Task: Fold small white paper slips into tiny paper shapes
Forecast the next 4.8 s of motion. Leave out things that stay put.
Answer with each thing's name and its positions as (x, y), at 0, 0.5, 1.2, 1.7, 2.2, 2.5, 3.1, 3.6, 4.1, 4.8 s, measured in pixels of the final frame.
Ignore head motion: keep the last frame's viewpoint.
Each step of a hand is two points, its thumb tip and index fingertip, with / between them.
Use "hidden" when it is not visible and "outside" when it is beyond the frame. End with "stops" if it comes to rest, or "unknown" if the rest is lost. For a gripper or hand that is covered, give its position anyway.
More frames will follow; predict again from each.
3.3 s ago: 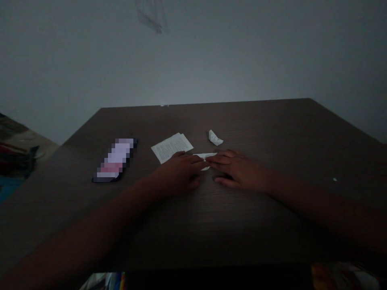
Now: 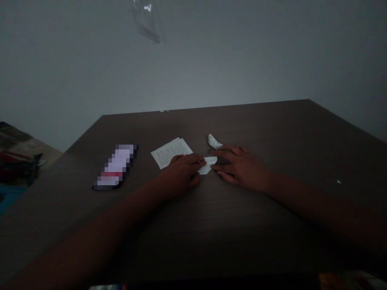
white paper slip being folded: (206, 165) (207, 168) (209, 170) (210, 170) (210, 169) (210, 170) (212, 170) stops
left hand: (196, 175)/(207, 166) (199, 175)/(208, 169) (204, 179)/(210, 172) (203, 178)/(210, 171) (203, 179)/(210, 171) (203, 179)/(210, 172) (200, 187)/(215, 186) (201, 187)/(216, 187) (201, 186)/(215, 186) (204, 189)/(214, 187)
right hand: (219, 172)/(211, 169) (220, 165)/(214, 162) (213, 173)/(215, 166) (221, 162)/(222, 156) (218, 164)/(219, 157) (218, 164)/(218, 158) (215, 173)/(216, 164) (215, 167)/(218, 159) (217, 179)/(216, 168) (218, 171)/(219, 161)

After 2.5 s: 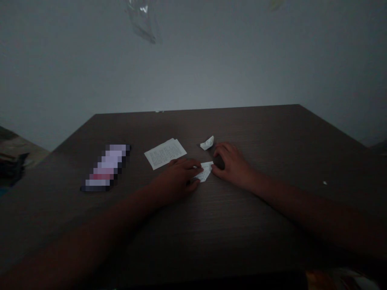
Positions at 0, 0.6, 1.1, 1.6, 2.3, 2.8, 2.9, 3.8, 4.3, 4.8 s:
left hand: (196, 180)/(204, 173) (193, 188)/(208, 187) (194, 188)/(209, 188) (195, 187)/(209, 187) (197, 190)/(207, 188) (201, 193)/(210, 187) (202, 194)/(212, 186) (197, 193)/(210, 182) stops
right hand: (212, 166)/(212, 159) (209, 174)/(210, 165) (209, 168)/(211, 161) (210, 180)/(209, 169) (212, 172)/(213, 162) (217, 165)/(218, 158) (215, 169)/(216, 160) (210, 177)/(212, 166) (210, 178)/(211, 167) (217, 165)/(219, 158)

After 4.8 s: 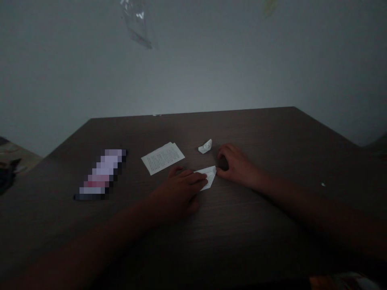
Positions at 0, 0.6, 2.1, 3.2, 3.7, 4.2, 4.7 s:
white paper slip being folded: (206, 176) (206, 177) (202, 183) stops
left hand: (195, 198)/(209, 186) (196, 196)/(208, 185) (191, 189)/(203, 190) (199, 185)/(200, 187) (199, 185)/(200, 187) (200, 185)/(201, 188) (198, 193)/(200, 189)
right hand: (216, 169)/(217, 161) (216, 168)/(217, 161) (207, 191)/(205, 191) (205, 190)/(204, 191) (205, 195)/(205, 199) (208, 200)/(205, 202) (209, 198)/(207, 202)

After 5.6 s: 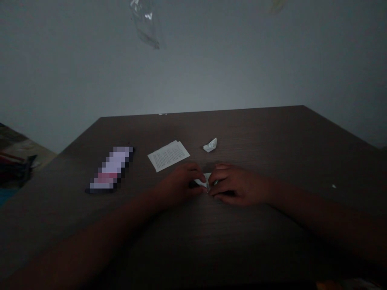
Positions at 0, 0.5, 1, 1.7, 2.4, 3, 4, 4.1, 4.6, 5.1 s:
right hand: (215, 196)/(210, 200) (213, 183)/(209, 186) (213, 186)/(208, 190) (211, 184)/(207, 185) (208, 186)/(205, 184) (208, 187)/(205, 186) (210, 187)/(205, 186) (209, 188)/(204, 185) (210, 181)/(204, 182) (209, 182)/(205, 181)

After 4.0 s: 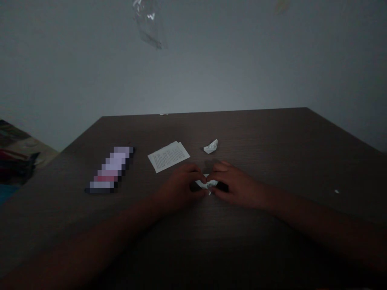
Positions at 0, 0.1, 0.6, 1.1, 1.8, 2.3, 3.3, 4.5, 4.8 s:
left hand: (206, 193)/(207, 186) (207, 193)/(206, 185) (207, 193)/(203, 187) (206, 192)/(205, 186) (208, 193)/(204, 186) (208, 193)/(202, 181) (203, 187)/(204, 185) (197, 181)/(203, 181) (193, 178)/(202, 182)

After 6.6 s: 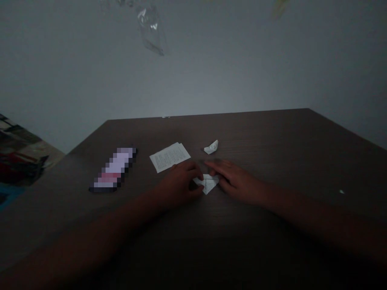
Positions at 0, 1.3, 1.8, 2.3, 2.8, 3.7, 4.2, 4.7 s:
white paper slip being folded: (207, 183) (207, 184) (205, 184) (204, 183) (205, 185) (204, 184) (205, 183) (207, 191)
left hand: (199, 188)/(202, 183) (198, 187)/(204, 184) (200, 187)/(205, 184) (195, 182)/(203, 183) (200, 190)/(204, 183) (189, 178)/(203, 181) (195, 183)/(202, 185) (196, 187)/(205, 189)
right hand: (217, 180)/(199, 170) (217, 187)/(204, 186) (210, 189)/(204, 186) (205, 192)/(201, 185) (211, 189)/(207, 190) (213, 188)/(204, 186) (212, 187)/(204, 186) (216, 180)/(204, 180)

